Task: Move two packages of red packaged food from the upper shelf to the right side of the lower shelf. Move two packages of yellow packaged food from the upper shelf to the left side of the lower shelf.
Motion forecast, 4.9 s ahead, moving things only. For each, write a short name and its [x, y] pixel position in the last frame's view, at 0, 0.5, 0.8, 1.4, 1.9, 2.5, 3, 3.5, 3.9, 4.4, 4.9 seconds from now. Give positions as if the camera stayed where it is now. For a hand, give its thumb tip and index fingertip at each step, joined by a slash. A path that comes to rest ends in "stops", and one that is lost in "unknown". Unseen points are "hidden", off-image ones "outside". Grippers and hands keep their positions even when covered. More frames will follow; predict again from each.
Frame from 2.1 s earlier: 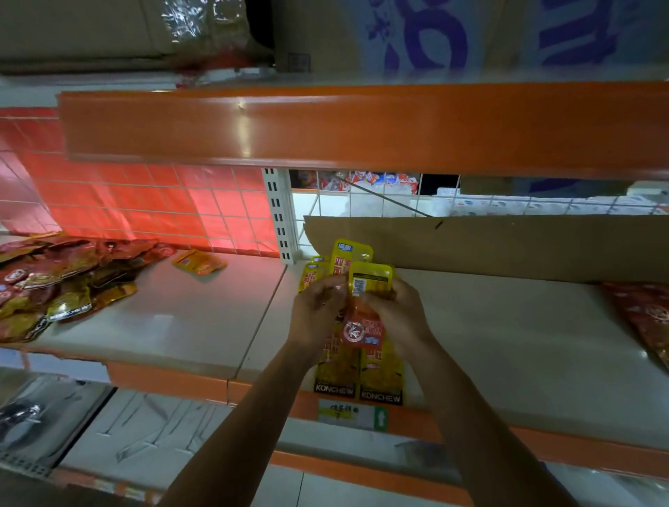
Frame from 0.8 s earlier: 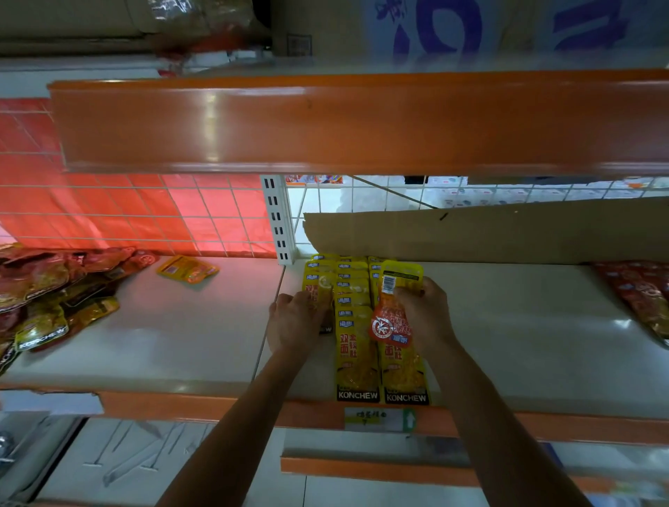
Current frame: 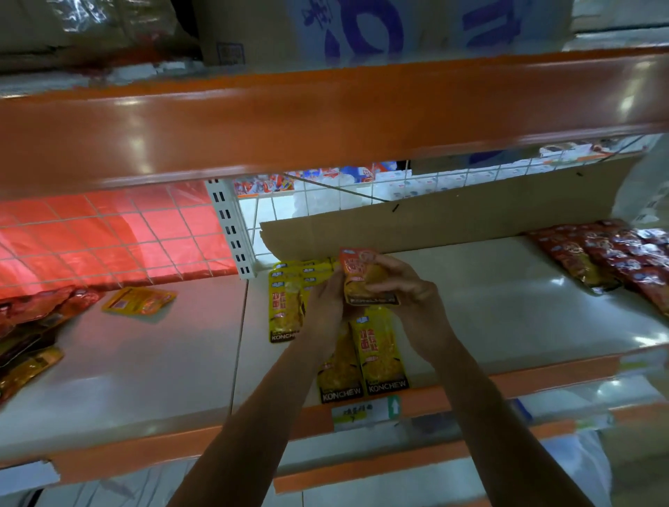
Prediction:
red snack packet: [366, 278] [522, 270] [606, 269] [643, 264] [644, 267] [650, 265] [642, 279] hidden hidden hidden hidden
yellow snack packet: outside outside outside outside outside outside outside outside outside outside [72, 358]
yellow snack packet: [139, 302] [139, 302] [139, 302] [139, 302] [139, 302] [139, 302] [139, 302] [139, 302] [139, 302] [131, 302] [136, 320]
left hand: [345, 266]/[369, 279] [490, 262]/[492, 264] [553, 273]/[551, 270] [591, 271]/[561, 259] [594, 263]/[563, 262] [573, 264]/[550, 254] [429, 290]/[418, 269] [208, 359]/[179, 331] [62, 375]/[19, 369] outside [60, 367]/[46, 361]
right hand: [378, 292]/[368, 280] [510, 289]/[495, 262] [587, 267]/[566, 251] [621, 259]/[604, 248] [619, 254]/[605, 245] [601, 265]/[587, 251] [446, 293]/[432, 275] [243, 358]/[228, 333] [149, 340]/[148, 312] [130, 317]/[135, 297] [135, 320]/[141, 317]

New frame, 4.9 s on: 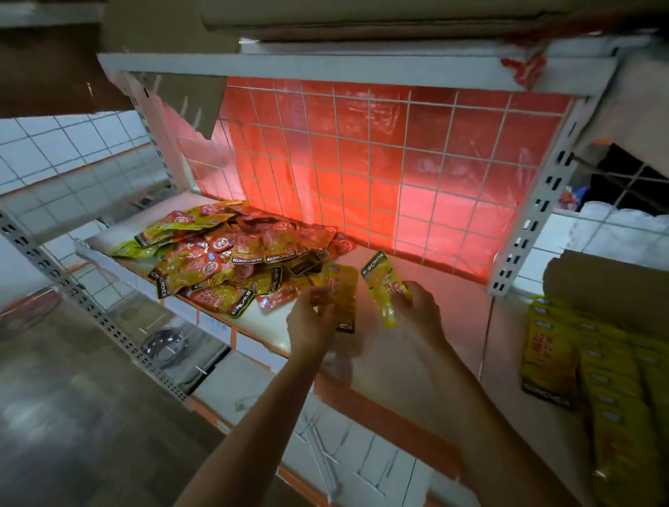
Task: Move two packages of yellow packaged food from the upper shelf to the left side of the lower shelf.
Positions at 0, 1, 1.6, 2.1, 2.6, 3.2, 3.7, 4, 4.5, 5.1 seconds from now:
yellow snack packet: [339, 298] [513, 395] [551, 386] [552, 390] hidden hidden hidden hidden hidden hidden
yellow snack packet: [386, 287] [649, 432] [639, 398] [588, 388] [554, 401] [551, 411] stops
red snack packet: [280, 241] [280, 241] [280, 241] [280, 241] [280, 241] [280, 241] [280, 241] [278, 237] [291, 239] [399, 269]
red snack packet: [317, 237] [317, 237] [317, 237] [317, 237] [317, 237] [317, 237] [317, 237] [314, 242] [324, 243] [431, 286]
left hand: [332, 302]/[323, 290] [507, 399]/[494, 375] [547, 380]/[525, 351] [571, 368]/[559, 350] [559, 406]/[525, 361] [493, 348]/[480, 328] [336, 281]/[329, 259] [281, 244]/[267, 242] [290, 255]/[269, 237] [397, 276]/[392, 263]
right hand: [393, 291]/[392, 288] outside outside [613, 355]/[620, 349] [603, 344]/[602, 328] [510, 324]/[508, 306] [360, 286]/[365, 269] [304, 269]/[313, 261] [301, 254]/[299, 248] [425, 285]/[427, 284]

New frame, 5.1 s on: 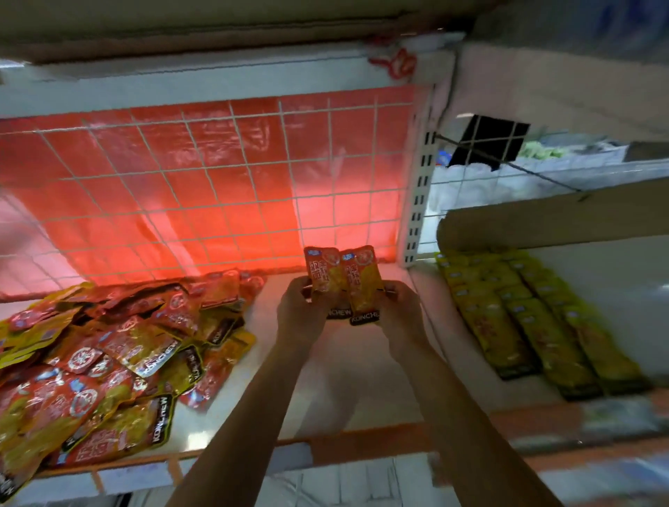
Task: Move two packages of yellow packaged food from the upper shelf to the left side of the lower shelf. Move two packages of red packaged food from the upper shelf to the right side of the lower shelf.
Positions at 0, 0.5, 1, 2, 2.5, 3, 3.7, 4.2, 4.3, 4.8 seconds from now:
red snack packet: [327, 282] [526, 302] outside outside outside hidden hidden hidden hidden hidden
red snack packet: [362, 284] [568, 311] outside outside outside outside outside outside stops
left hand: [334, 290]/[320, 279] [553, 316]/[526, 299] outside/[664, 305] outside outside outside outside outside outside [527, 380]/[492, 344]
right hand: [363, 287]/[364, 285] [599, 327]/[587, 316] outside outside outside outside outside outside outside [556, 371]/[530, 348]

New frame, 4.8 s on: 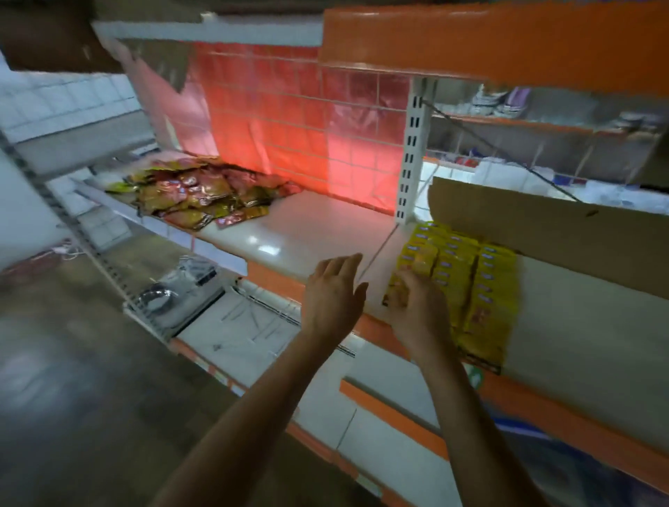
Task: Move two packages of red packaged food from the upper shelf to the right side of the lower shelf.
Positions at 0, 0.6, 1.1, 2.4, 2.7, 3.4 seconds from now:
red snack packet: [216, 186] [216, 186] [215, 187] [324, 220] [398, 263] [626, 341]
red snack packet: [243, 215] [243, 215] [230, 220] [343, 229] [434, 273] outside
left hand: [365, 281]/[358, 249] [247, 219]/[233, 205] [215, 186]/[202, 184] [314, 214]/[319, 222] [393, 262]/[390, 263] [621, 344]/[624, 345]
right hand: [394, 291]/[394, 274] [263, 230]/[264, 219] [227, 208]/[234, 207] [337, 233]/[348, 219] [425, 291]/[451, 280] outside

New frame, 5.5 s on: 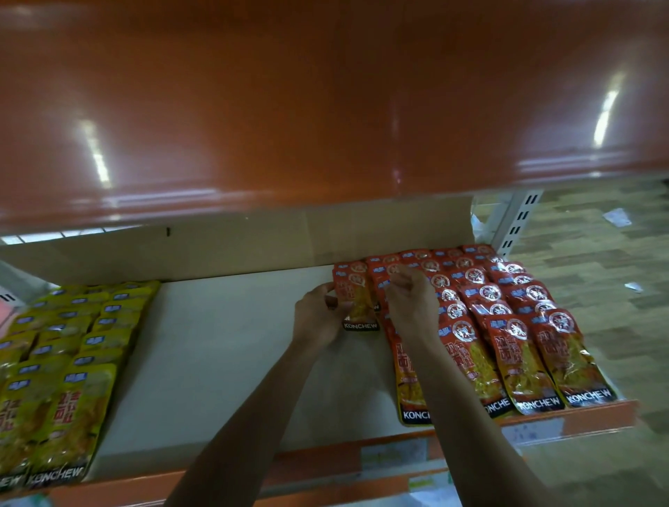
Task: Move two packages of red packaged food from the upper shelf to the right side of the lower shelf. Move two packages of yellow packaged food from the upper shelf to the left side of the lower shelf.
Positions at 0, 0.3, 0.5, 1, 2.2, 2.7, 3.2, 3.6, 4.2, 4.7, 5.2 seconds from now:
red snack packet: hidden hidden hidden hidden hidden outside outside outside outside outside [44, 463]
red snack packet: outside outside outside outside outside outside outside outside outside outside [111, 494]
left hand: [353, 297]/[340, 280] [359, 297]/[344, 281] [356, 293]/[341, 283] [320, 296]/[306, 280] outside outside outside outside outside outside [114, 426]/[119, 396]

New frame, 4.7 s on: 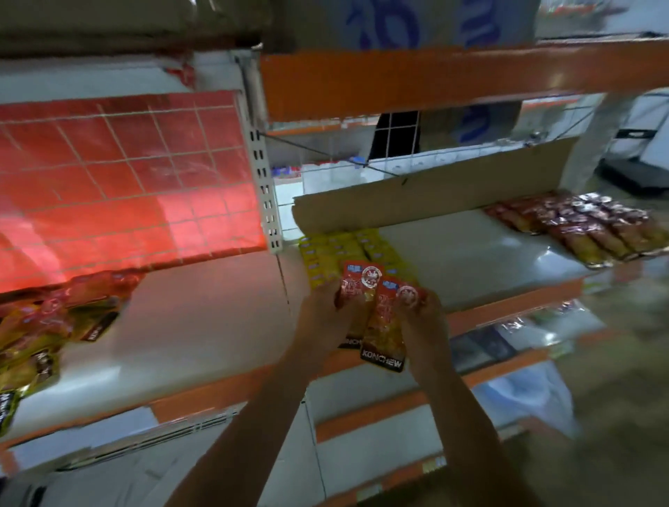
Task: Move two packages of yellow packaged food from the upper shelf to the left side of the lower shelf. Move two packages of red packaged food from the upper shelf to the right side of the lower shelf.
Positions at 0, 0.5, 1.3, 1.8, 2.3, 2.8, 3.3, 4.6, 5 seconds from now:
red snack packet: [358, 303] [478, 276] [541, 221] [544, 218] [553, 216] hidden hidden hidden hidden
red snack packet: [390, 323] [502, 298] [576, 227] [574, 220] [568, 219] [545, 222] [551, 236] hidden hidden
left hand: [361, 293]/[356, 296] [468, 276]/[465, 259] [525, 223]/[523, 219] [533, 227]/[518, 216] [534, 216]/[522, 206] [541, 216]/[521, 207] [549, 229]/[520, 221] [385, 289]/[368, 275] [254, 346]/[221, 331]
right hand: [396, 295]/[396, 288] [509, 274]/[511, 269] [579, 211]/[578, 212] [570, 205]/[568, 205] [562, 203]/[561, 200] [560, 207]/[554, 197] [560, 213]/[553, 209] [398, 283]/[388, 275] [276, 343]/[264, 327]

